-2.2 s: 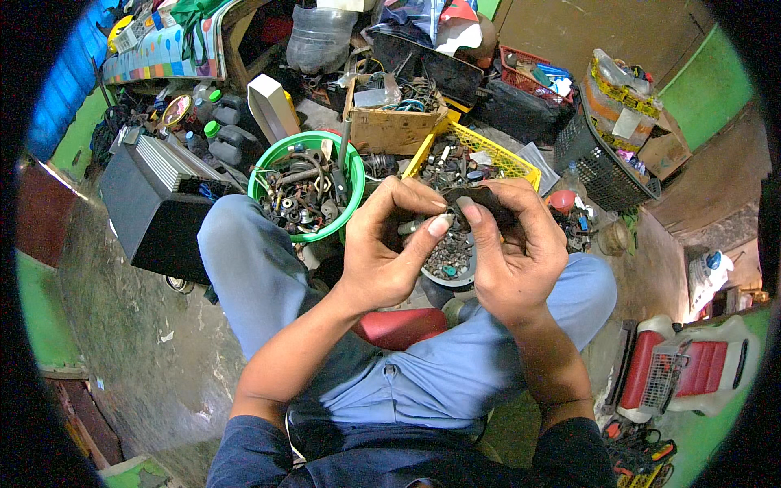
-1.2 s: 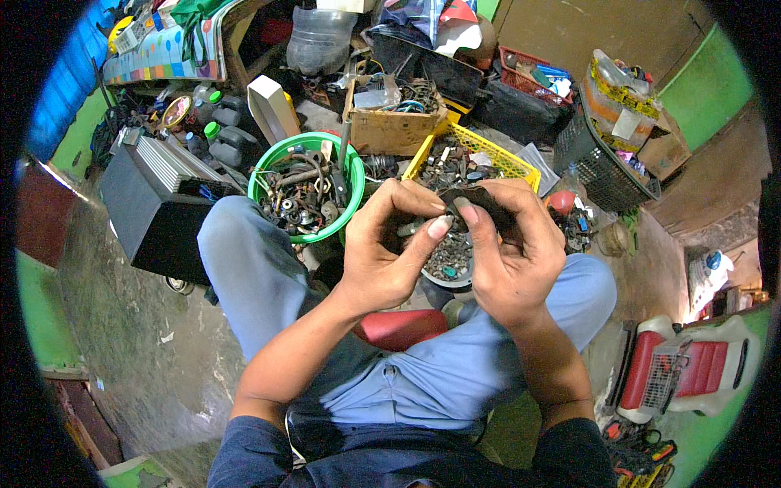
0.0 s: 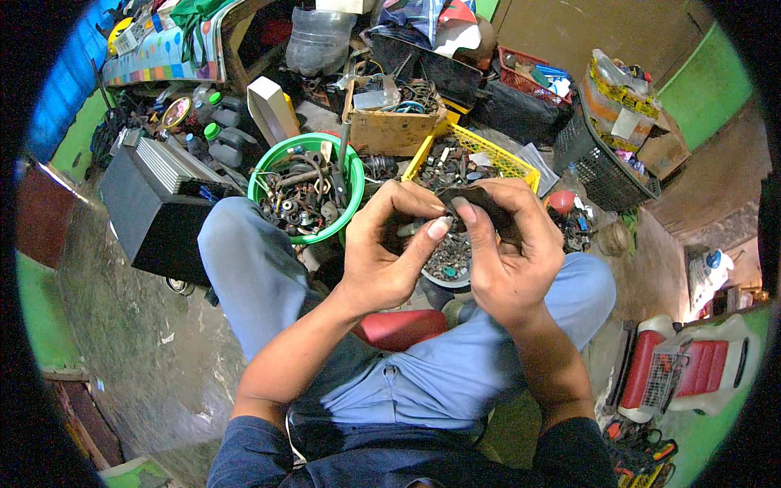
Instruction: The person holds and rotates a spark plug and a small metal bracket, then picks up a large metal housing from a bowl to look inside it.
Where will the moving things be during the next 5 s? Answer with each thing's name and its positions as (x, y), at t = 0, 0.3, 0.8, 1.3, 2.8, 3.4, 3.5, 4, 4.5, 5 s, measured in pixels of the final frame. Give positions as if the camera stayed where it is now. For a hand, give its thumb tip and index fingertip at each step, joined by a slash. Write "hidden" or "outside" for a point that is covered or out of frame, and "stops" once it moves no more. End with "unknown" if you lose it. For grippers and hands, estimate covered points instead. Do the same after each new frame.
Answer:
spark plug with white insulator: (421, 226) (417, 220) (425, 222) (422, 216) (434, 210) (436, 202) (426, 194) (423, 186) (444, 211) (434, 207)
small dark gray sandpaper piece: (470, 203) (467, 201) (477, 206) (435, 216) (451, 194) (449, 208) (456, 195) (465, 198) (497, 177) (463, 200)
left hand: (442, 223)/(429, 216) (428, 209)/(418, 205) (415, 199)/(426, 209) (421, 192)/(424, 208) (421, 198)/(436, 184) (421, 191)/(427, 179) (414, 187)/(418, 175) (410, 183)/(409, 177) (449, 220)/(457, 202) (437, 208)/(439, 204)
right hand: (466, 206)/(479, 194) (465, 207)/(476, 194) (477, 211)/(484, 193) (467, 223)/(452, 199) (470, 211)/(459, 195) (476, 207)/(466, 190) (477, 201)/(470, 186) (467, 189)/(474, 161) (495, 170)/(500, 141) (464, 195)/(472, 182)

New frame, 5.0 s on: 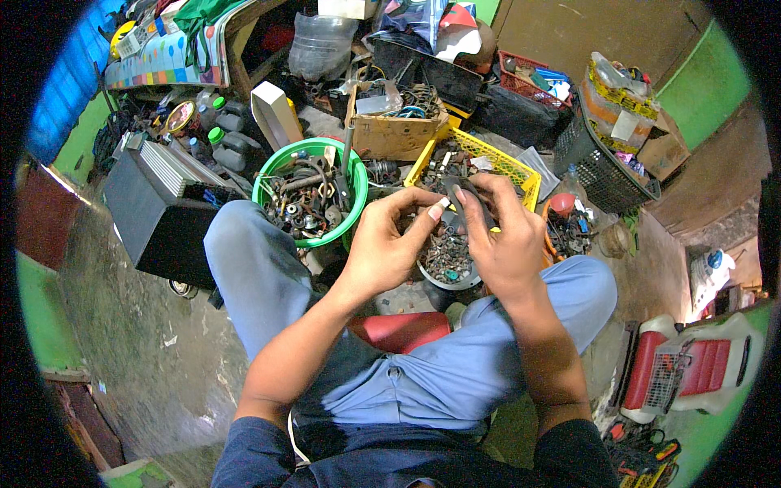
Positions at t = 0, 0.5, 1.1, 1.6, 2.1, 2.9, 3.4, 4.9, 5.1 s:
spark plug with white insulator: (437, 209) (431, 213) (440, 216) (437, 216) (444, 230) (434, 219) (418, 225) (434, 174) (480, 159)
small dark gray sandpaper piece: (465, 201) (453, 199) (499, 175) (483, 200) (471, 201) (494, 191) (455, 211) (453, 166) (561, 151)
left hand: (440, 210)/(442, 206) (438, 208)/(435, 201) (450, 217)/(448, 209) (450, 217)/(446, 207) (449, 227)/(442, 215) (441, 221)/(428, 215) (435, 222)/(424, 212) (445, 154)/(441, 157) (507, 134)/(522, 104)
right hand: (466, 196)/(474, 184) (459, 196)/(466, 192) (497, 166)/(505, 161) (488, 192)/(500, 185) (467, 191)/(478, 192) (505, 176)/(501, 161) (456, 227)/(455, 199) (481, 180)/(474, 164) (552, 119)/(527, 126)

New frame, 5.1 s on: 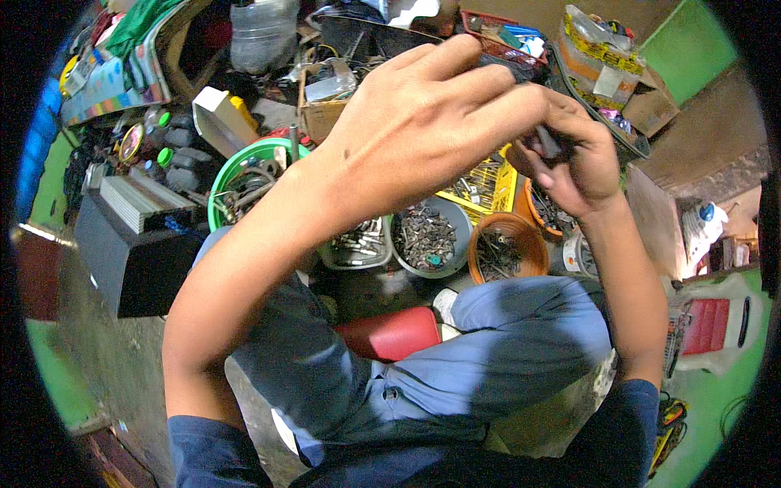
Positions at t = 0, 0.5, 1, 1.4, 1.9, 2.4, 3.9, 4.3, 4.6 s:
spark plug with white insulator: (441, 160) (549, 115) (600, 184) (585, 201) (569, 218) (529, 190) hidden hidden hidden
small dark gray sandpaper piece: (549, 143) (573, 116) (611, 186) (620, 218) (580, 235) (578, 239) hidden hidden hidden
gray cut-open container (housing): hidden hidden (568, 294) (568, 294) (568, 294) (568, 294) (518, 208) (449, 215) (448, 209)
left hand: (474, 124)/(493, 82) (547, 122)/(536, 107) (587, 188)/(589, 174) (593, 216)/(610, 207) (567, 224)/(572, 219) (545, 201)/(538, 197) (470, 182)/(443, 180) (386, 214)/(381, 222) (390, 206)/(378, 212)
right hand: (536, 99)/(501, 109) (576, 126)/(572, 128) (609, 188)/(605, 192) (623, 212)/(609, 223) (585, 225)/(575, 225) (574, 238)/(576, 237) (481, 255)/(483, 248) (424, 269)/(423, 262) (416, 262)/(416, 254)

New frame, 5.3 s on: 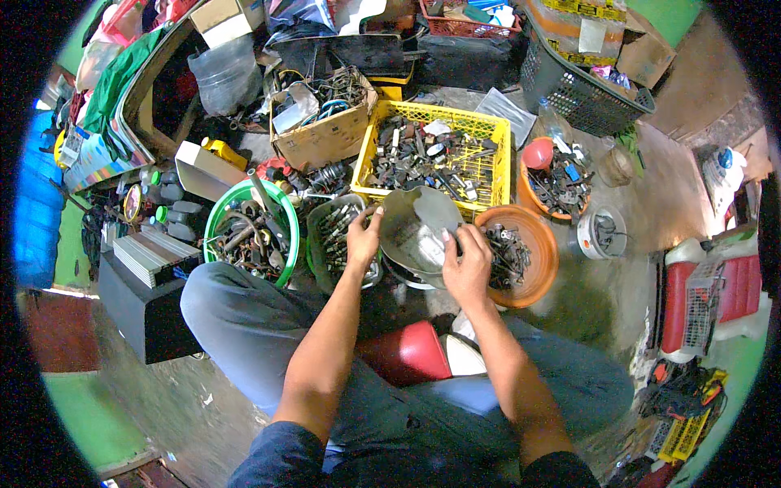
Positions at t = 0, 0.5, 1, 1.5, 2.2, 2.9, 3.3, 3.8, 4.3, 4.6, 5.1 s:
spark plug with white insulator: hidden (407, 221) (417, 228) (329, 281) (337, 246) hidden hidden hidden hidden hidden hidden
small dark gray sandpaper piece: (453, 244) (464, 235) (463, 235) (413, 240) (349, 246) (402, 227) (381, 227) (383, 207) (322, 137) (292, 165) (299, 213)
dirty dark spark plug: hidden hidden hidden hidden hidden hidden hidden hidden (251, 201) (265, 238) (279, 260)
left hand: (382, 209)/(376, 210) (409, 229)/(408, 214) (423, 226)/(422, 217) (322, 269)/(330, 269) (338, 246)/(339, 240) (355, 257)/(353, 250) (368, 270)/(374, 260) (355, 248)/(354, 239) (250, 199)/(258, 196) (253, 235)/(261, 223) (264, 247)/(285, 241)
right hand: (448, 241)/(453, 239) (459, 228)/(467, 227) (456, 228)/(462, 225) (403, 243)/(414, 229) (345, 252)/(351, 240) (395, 219)/(413, 209) (374, 231)/(386, 222) (373, 206)/(383, 198) (295, 138)/(303, 135) (286, 139)/(289, 142) (292, 218)/(287, 195)

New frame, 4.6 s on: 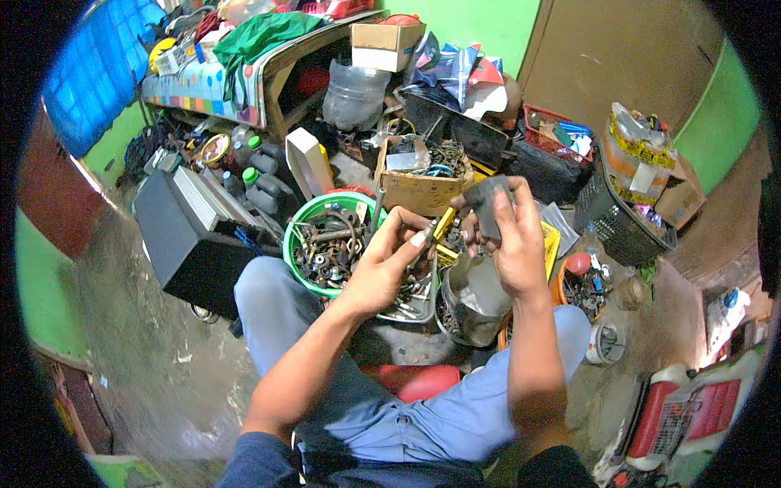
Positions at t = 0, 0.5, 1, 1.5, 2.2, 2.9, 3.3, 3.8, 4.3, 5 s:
small dark gray sandpaper piece: (487, 204) (483, 231) (468, 247) (435, 224) (445, 219) (443, 226) (443, 229) (448, 232) (447, 230) (478, 227)
dirty dark spark plug: (426, 239) (433, 258) (443, 255) (422, 238) (432, 240) (427, 242) (425, 238) (429, 241) (427, 240) (443, 251)
left hand: (422, 233)/(424, 228) (433, 243)/(441, 247) (440, 253)/(442, 249) (423, 234)/(418, 227) (433, 238)/(430, 225) (431, 240)/(430, 225) (432, 239)/(429, 224) (433, 241)/(432, 229) (433, 241)/(432, 228) (437, 247)/(445, 242)
right hand: (499, 189)/(485, 190) (488, 231)/(471, 219) (467, 250)/(463, 236) (441, 246)/(439, 215) (447, 240)/(448, 206) (447, 242)/(446, 215) (448, 243)/(442, 224) (450, 243)/(442, 231) (451, 242)/(440, 245) (496, 227)/(468, 218)

